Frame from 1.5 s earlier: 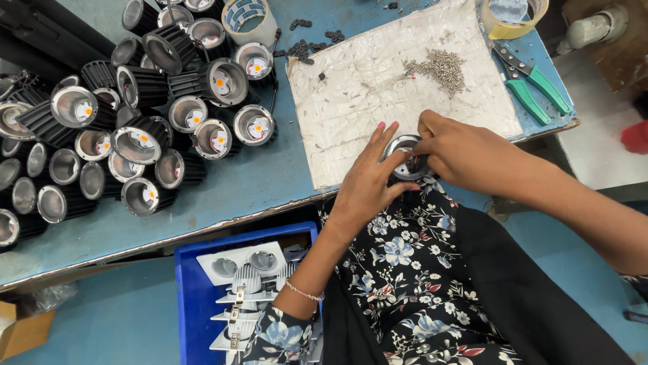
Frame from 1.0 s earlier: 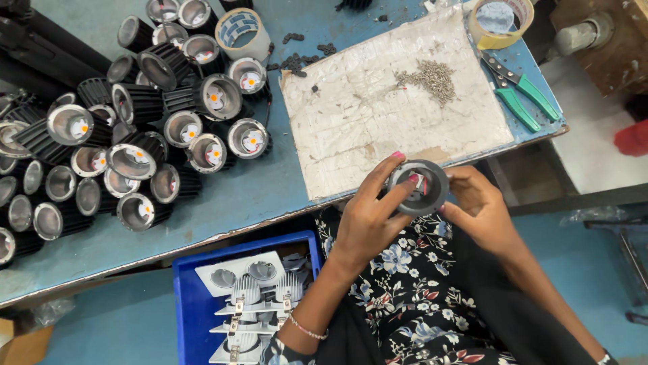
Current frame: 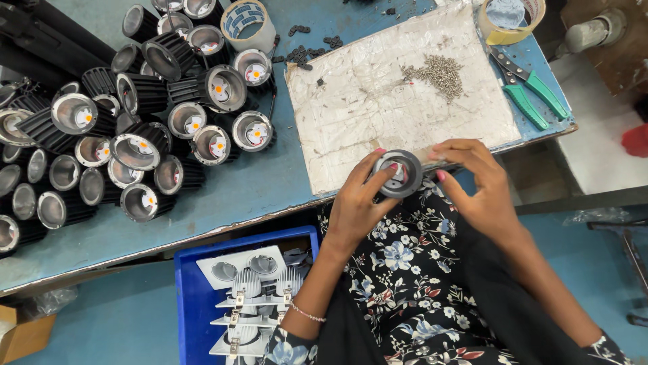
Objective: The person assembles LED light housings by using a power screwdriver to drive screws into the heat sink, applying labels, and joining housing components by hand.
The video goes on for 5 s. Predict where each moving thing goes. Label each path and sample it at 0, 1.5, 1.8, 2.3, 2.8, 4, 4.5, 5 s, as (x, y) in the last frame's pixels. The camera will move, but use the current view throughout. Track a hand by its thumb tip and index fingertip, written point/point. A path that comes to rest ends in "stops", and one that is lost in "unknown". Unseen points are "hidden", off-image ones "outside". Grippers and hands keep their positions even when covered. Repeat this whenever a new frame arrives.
left hand: (400, 196)/(393, 167) (401, 196)/(390, 174) (406, 201)/(386, 160) (405, 200)/(383, 152) (407, 198)/(385, 151) (405, 181)/(399, 157) unknown
right hand: (440, 178)/(434, 159) (424, 182)/(406, 170) (426, 162)/(407, 156) (392, 63)/(383, 34) (392, 48)/(382, 33) outside unknown

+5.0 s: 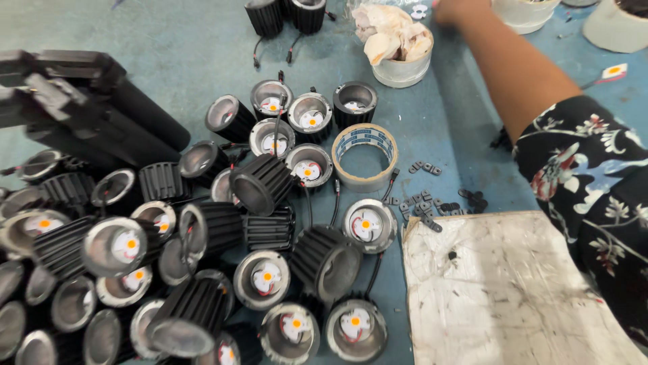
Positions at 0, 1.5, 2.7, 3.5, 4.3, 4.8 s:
white plastic LED holder: hidden hidden (600, 363) (577, 347) (590, 362) outside
bunch of white plastic LED holders: (419, 11) (426, 161) (451, 204) stops
left hand: outside/(522, 346) outside/(518, 362) outside/(518, 363) outside outside outside

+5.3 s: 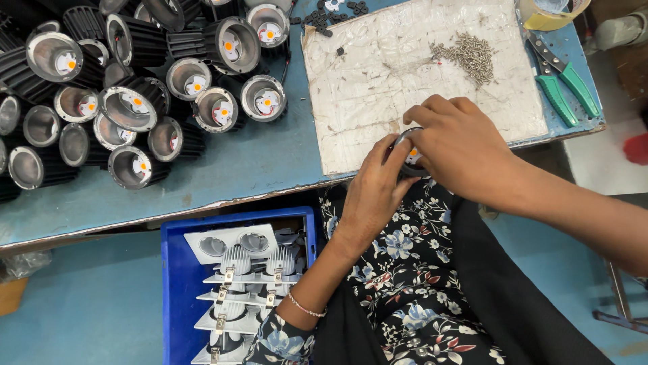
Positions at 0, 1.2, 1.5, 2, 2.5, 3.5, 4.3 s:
black LED heat sink housing: (413, 153) (421, 178) (430, 188) (414, 177) (413, 172) stops
white plastic LED holder: (413, 155) (426, 173) (432, 183) (417, 174) (411, 165) stops
left hand: (416, 181)/(407, 140) (419, 205)/(422, 169) (427, 219)/(429, 181) (412, 208)/(413, 173) (405, 202)/(409, 166) (397, 200)/(405, 173) (396, 197)/(409, 164)
right hand: (424, 160)/(416, 143) (418, 194)/(414, 182) (433, 201)/(428, 177) (427, 195)/(421, 185) (445, 182)/(418, 172) (473, 140)/(457, 136) (433, 183)/(409, 146)

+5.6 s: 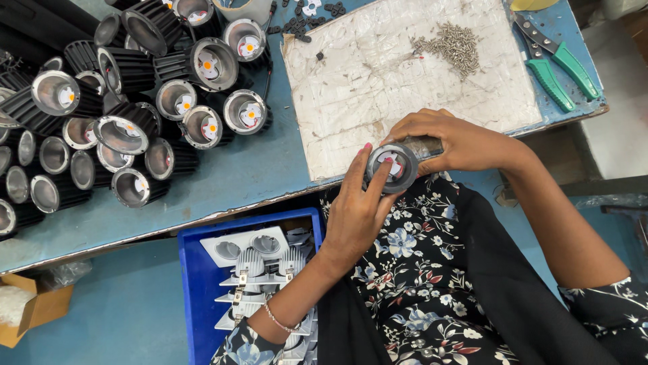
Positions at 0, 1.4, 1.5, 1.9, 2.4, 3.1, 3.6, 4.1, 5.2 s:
left hand: (399, 195)/(388, 162) (395, 191)/(385, 160) (392, 191)/(386, 161) (392, 196)/(385, 163) (399, 198)/(384, 161) (381, 194)/(382, 168) (388, 196)/(382, 169) (393, 197)/(383, 166) (396, 198)/(385, 166)

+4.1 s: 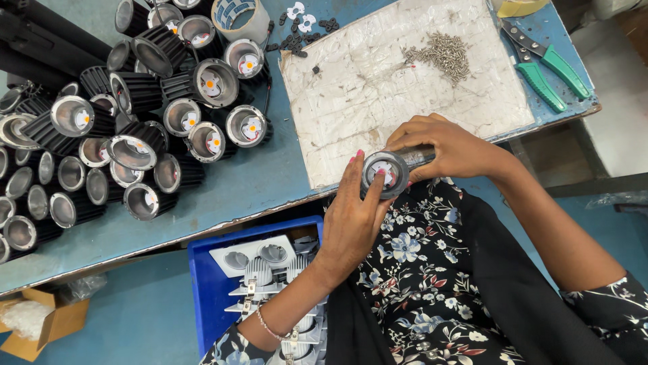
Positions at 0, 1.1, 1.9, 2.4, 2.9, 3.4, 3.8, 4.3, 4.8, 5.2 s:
right hand: (409, 184)/(386, 154) (410, 184)/(385, 154) (411, 187)/(387, 156) (410, 185)/(388, 154) (409, 184)/(390, 153) (410, 187)/(394, 155) (416, 171)/(395, 144) (345, 78)/(343, 73) (328, 75)/(335, 70) (341, 71)/(341, 60)

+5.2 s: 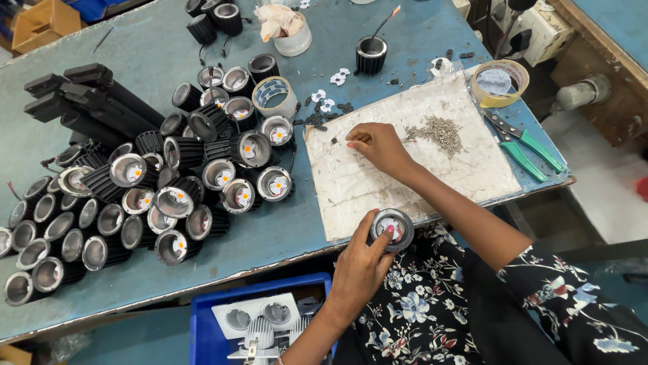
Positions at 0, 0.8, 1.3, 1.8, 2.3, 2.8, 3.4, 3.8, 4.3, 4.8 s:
green power screwdriver: (519, 5) (519, 5) (519, 5) (519, 5) (519, 5) (475, 33) (344, 177) (239, 234) (228, 231) (232, 231)
left hand: (393, 255)/(389, 231) (399, 254)/(391, 230) (398, 255)/(389, 233) (399, 253)/(390, 231) (396, 252)/(388, 228) (394, 251)/(385, 228) (388, 248)/(379, 226) (387, 247)/(380, 224) stops
right hand: (349, 146)/(350, 138) (477, 64)/(479, 60) (482, 32)/(486, 32) (486, 36)/(491, 31) (467, 69)/(491, 57) (517, 40)/outside (508, 96)/(449, 91) (436, 171)/(400, 143) (418, 172)/(389, 142) (419, 180)/(385, 149)

